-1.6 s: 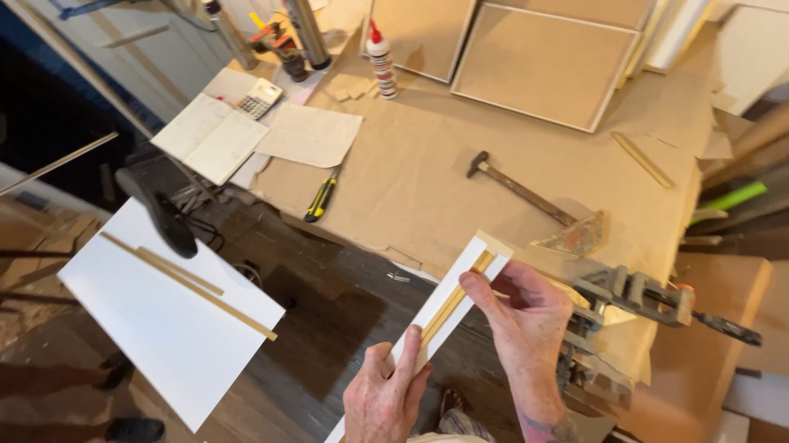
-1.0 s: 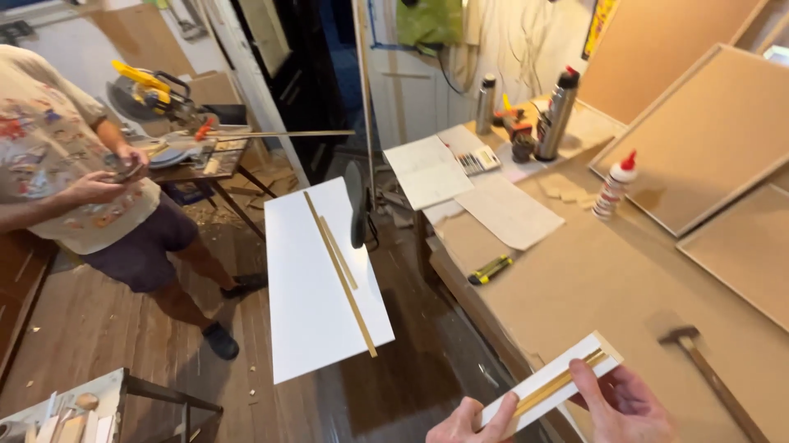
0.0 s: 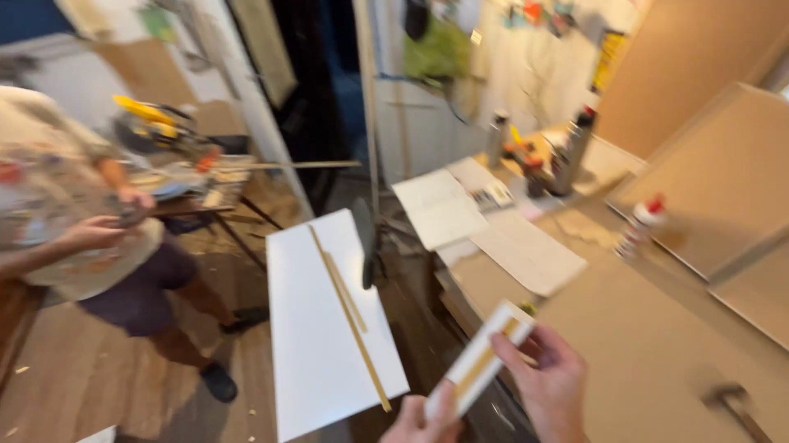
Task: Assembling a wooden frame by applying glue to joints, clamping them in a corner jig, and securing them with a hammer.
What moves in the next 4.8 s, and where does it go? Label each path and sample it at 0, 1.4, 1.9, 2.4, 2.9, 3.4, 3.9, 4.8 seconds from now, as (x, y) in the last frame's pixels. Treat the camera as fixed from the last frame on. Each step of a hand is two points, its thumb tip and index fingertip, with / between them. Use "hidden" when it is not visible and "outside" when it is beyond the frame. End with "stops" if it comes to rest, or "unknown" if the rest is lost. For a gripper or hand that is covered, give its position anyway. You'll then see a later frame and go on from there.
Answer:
short white and gold frame molding: (478, 364) (502, 361) (518, 364) (532, 367) (571, 426) outside outside outside
white glue bottle with red nozzle: (639, 229) (639, 229) (636, 230) (708, 248) outside outside outside outside
left hand: (447, 384)/(439, 424) (473, 406)/(475, 369) unknown
right hand: (496, 339)/(505, 330) (599, 315)/(589, 315) (663, 253)/(621, 235) (725, 241)/(713, 246) outside outside outside outside

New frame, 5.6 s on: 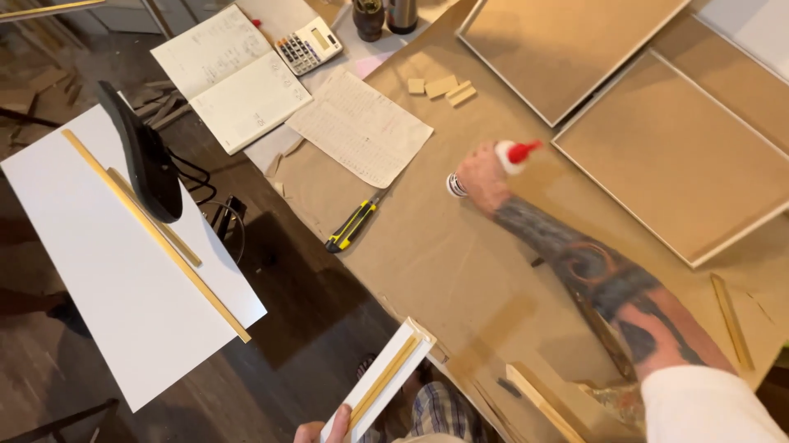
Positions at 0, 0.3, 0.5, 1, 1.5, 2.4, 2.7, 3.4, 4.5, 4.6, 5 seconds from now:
short white and gold frame molding: (390, 398) (379, 387) (373, 381) (383, 412) (387, 433) outside (389, 440) (389, 437) outside outside (333, 429)
white glue bottle with red nozzle: (491, 166) (475, 151) (471, 161) stops
right hand: (477, 175)/(474, 172) (475, 175)/(463, 171) (420, 220)/(400, 207) (466, 384)/(422, 379) (500, 434)/(449, 429) (495, 439)/(449, 435) outside outside outside outside outside/(454, 428)

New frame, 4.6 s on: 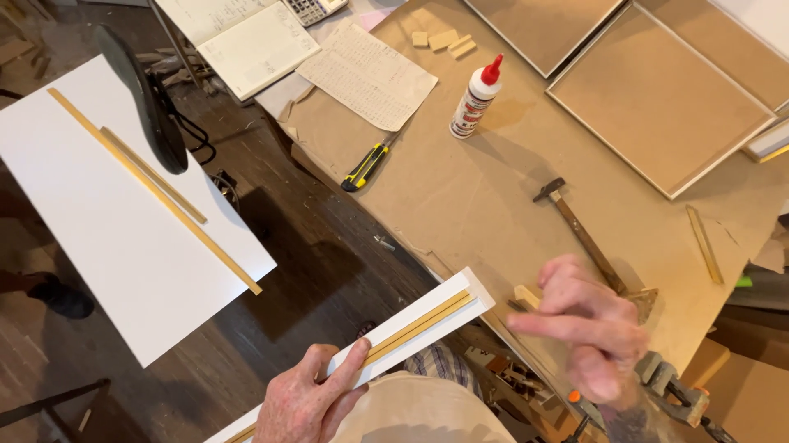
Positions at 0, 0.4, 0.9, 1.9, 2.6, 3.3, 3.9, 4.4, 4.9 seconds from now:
short white and gold frame molding: (411, 327) (367, 321) (359, 323) (488, 390) (597, 382) (527, 288) (535, 302) (558, 302) (573, 310)
long white and gold frame molding: (240, 429) hidden hidden (403, 191) outside (729, 282) (710, 280) (720, 259) (728, 251)
left hand: (359, 382)/(360, 343) (328, 382)/(327, 340) (305, 378)/(320, 335) (544, 440)/outside (609, 374)/(657, 417) (538, 305)/(545, 304) (547, 318)/(555, 320) (582, 323)/(576, 315) (674, 229)/(698, 231)
right hand: (559, 336)/(516, 321) (512, 336)/(476, 314) (449, 331)/(466, 318) (529, 409)/(510, 317) outside (736, 278)/(780, 271) (713, 273)/(758, 263) (703, 267)/(749, 260) (703, 272)/(735, 266)

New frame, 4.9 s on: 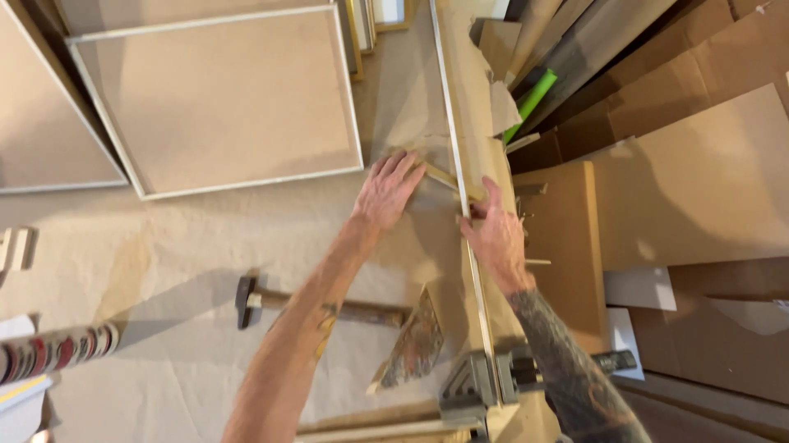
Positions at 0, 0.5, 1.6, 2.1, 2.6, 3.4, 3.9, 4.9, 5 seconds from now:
short white and gold frame molding: (370, 429) hidden (349, 442) (357, 440) stops
long white and gold frame molding: (459, 172) (459, 179) (470, 238) (468, 252) (469, 261) (470, 263) (470, 267) (480, 287) (480, 285)
paint-stained triangular plate: (414, 345) (414, 345) (414, 345) (414, 345) (414, 345) (463, 387) (466, 388) (470, 415) (469, 412)
pale wooden spacer block: outside outside outside outside outside outside outside (455, 442) (454, 442)
small gold molding offcut: (444, 178) (437, 124) hidden hidden hidden hidden hidden hidden hidden
left hand: (406, 188)/(424, 171) (400, 128)/(407, 120) outside/(391, 436) outside outside (432, 406)/(441, 372) (453, 410)/(449, 372) outside/(406, 431) outside/(406, 432)
right hand: (459, 219)/(479, 178) (462, 224)/(478, 179) (479, 298)/(502, 259) (476, 304)/(492, 263) (475, 308)/(489, 269) (484, 318)/(493, 272) (484, 318)/(491, 274) (479, 402)/(459, 339) (479, 409)/(455, 346)

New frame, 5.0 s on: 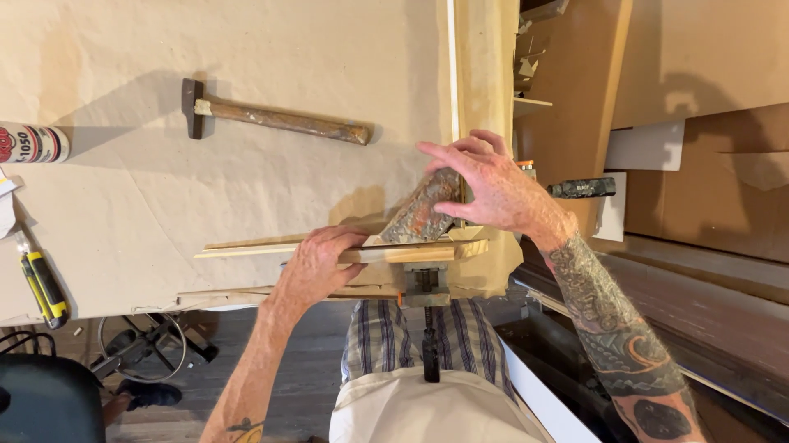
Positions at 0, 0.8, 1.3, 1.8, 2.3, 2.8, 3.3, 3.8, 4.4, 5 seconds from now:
long white and gold frame molding: (452, 74) (454, 77) (451, 83) (441, 105) stops
yellow and black utility knife: (43, 285) (43, 285) (43, 285) (43, 285) (43, 285) (136, 353) (476, 378) (480, 317) (470, 311) (486, 298)
pale wooden spacer block: (413, 253) (415, 254) (410, 254) (376, 255) (357, 253) (357, 253) (357, 253) (359, 246) stops
left hand: (362, 266)/(368, 243) (351, 267)/(366, 243) (348, 266)/(362, 237) (323, 267)/(332, 251) (99, 273)/(88, 264) (164, 348)/(159, 334) (413, 346)/(415, 322) (388, 262)/(377, 216) (410, 266)/(382, 217) (411, 265)/(382, 217)
right hand: (435, 209)/(414, 140) (435, 226)/(408, 158) (434, 213)/(411, 155) (511, 239)/(515, 196) (481, 304)/(491, 272) (267, 365)/(240, 335) (441, 337)/(447, 310) (454, 279)/(454, 263) (436, 297)/(443, 258) (459, 269)/(456, 251)

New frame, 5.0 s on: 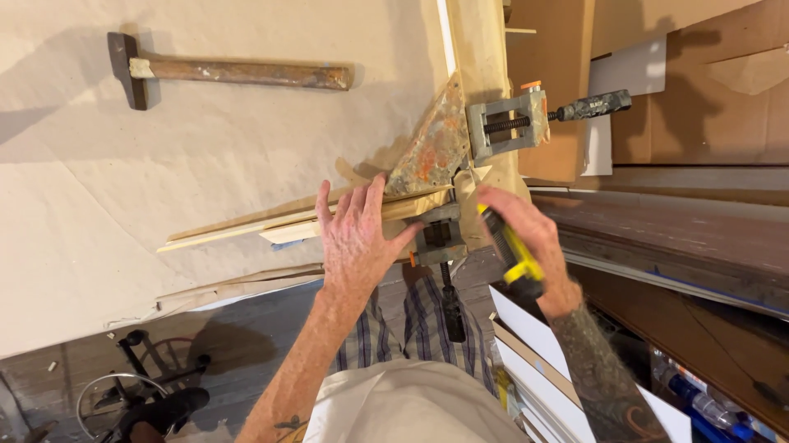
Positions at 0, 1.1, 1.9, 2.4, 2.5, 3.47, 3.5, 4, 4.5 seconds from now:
short white and gold frame molding: (301, 219) (300, 218) (298, 219) (294, 225) (294, 225) (294, 225) (294, 225) (299, 229) (318, 223)
yellow and black utility knife: (510, 250) (513, 246) (523, 253) (548, 272) (511, 280) (85, 294) (84, 287) stops
pale wooden spacer block: (357, 218) (356, 216) (354, 217) (354, 225) (354, 225) (354, 225) (354, 225) (365, 224) (409, 215)
left hand: (421, 229)/(380, 180) (419, 228)/(379, 179) (417, 227)/(379, 178) (430, 309)/(410, 273) (391, 316)/(378, 317) (166, 411)/(206, 386) (173, 393)/(204, 371) (325, 255)/(336, 217) (361, 239)/(368, 215)
right hand: (478, 222)/(473, 203) (481, 224)/(475, 205) (484, 241)/(473, 216) (497, 279)/(492, 259) (454, 297)/(448, 279) (58, 299)/(22, 308) (68, 300)/(32, 301) (532, 258)/(536, 238) (486, 284)/(482, 270)

